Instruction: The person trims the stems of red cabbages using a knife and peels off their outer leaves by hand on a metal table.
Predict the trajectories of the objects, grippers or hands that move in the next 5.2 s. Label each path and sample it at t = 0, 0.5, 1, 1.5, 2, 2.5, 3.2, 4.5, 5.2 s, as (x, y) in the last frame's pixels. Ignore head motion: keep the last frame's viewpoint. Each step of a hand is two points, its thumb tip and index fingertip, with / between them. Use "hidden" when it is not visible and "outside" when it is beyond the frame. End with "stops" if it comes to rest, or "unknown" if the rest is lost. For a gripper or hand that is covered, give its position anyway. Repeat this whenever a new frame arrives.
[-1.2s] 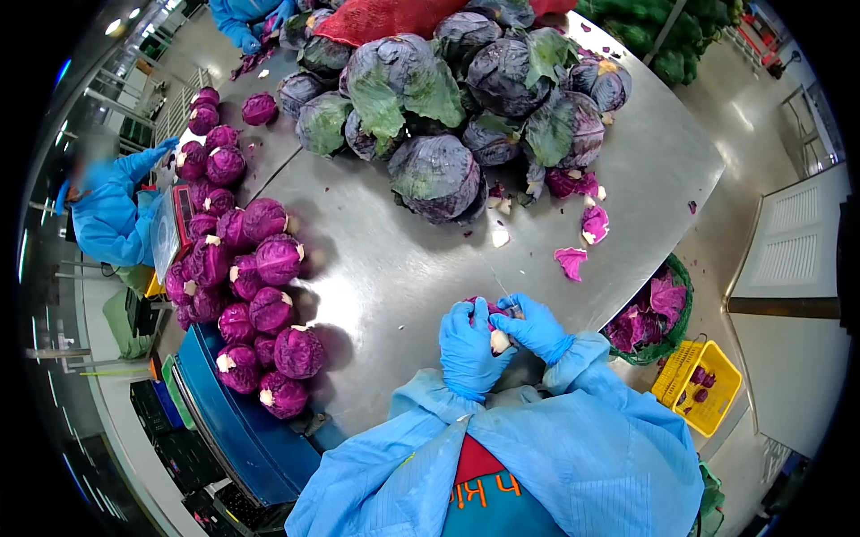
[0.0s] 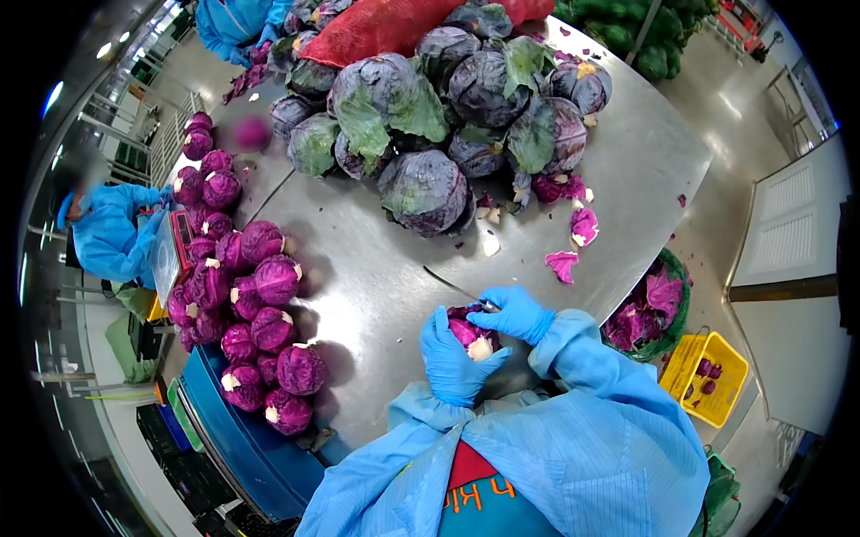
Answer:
small red cabbage: (470, 334) (483, 340) (482, 334) (488, 335) (490, 333) (481, 339) (469, 336) (480, 339) (469, 341)
curved knife: (470, 295) (513, 269) (509, 330) (502, 316) (549, 317) (541, 273) (484, 314) (501, 297) (543, 272)
purple cabbage leaf: hidden (475, 296) (526, 214) stops
left hand: (502, 352)/(438, 310) (503, 366)/(469, 309) (503, 352)/(459, 301) (505, 341)/(482, 306) (512, 359)/(475, 303) (493, 368)/(464, 304) (483, 362)/(451, 296) (487, 373)/(493, 328) (469, 374)/(468, 328)
right hand: (469, 320)/(476, 315) (499, 271)/(506, 270) (483, 341)/(502, 320) (506, 340)/(513, 320) (528, 321)/(536, 300) (527, 276)/(535, 271) (491, 324)/(491, 308) (494, 309)/(488, 290) (527, 267)/(522, 256)

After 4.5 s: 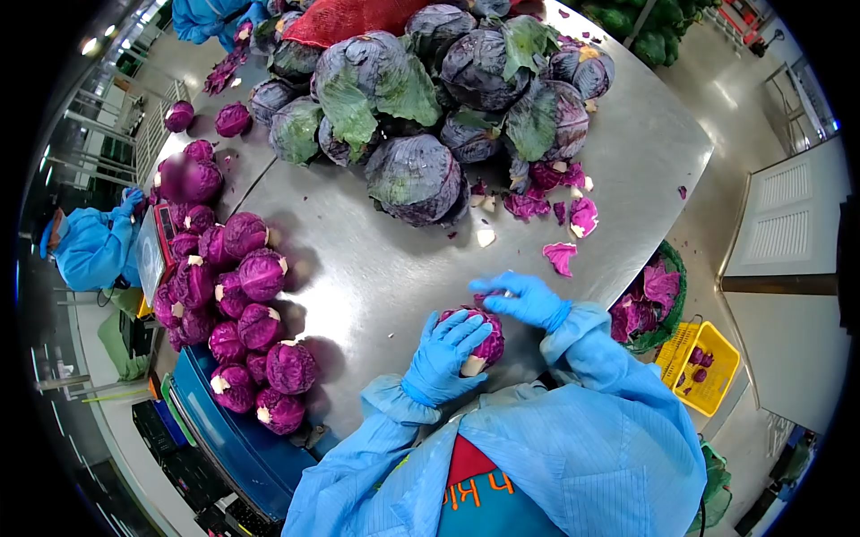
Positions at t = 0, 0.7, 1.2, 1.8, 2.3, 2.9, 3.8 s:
curved knife: (497, 293) (542, 267) (484, 311) (522, 276) (486, 300) (500, 314) (497, 309)
left hand: (484, 373)/(490, 327) (464, 374)/(464, 328) (462, 370)/(456, 318) (461, 371)/(453, 316) (465, 369)/(461, 312) (459, 362)/(443, 304) (459, 362)/(454, 306)
right hand: (490, 305)/(483, 285) (526, 261)/(519, 249) (487, 330)/(476, 314) (500, 282)/(497, 277) (487, 329)/(490, 317) (484, 330)/(480, 302) (476, 336)/(477, 307)

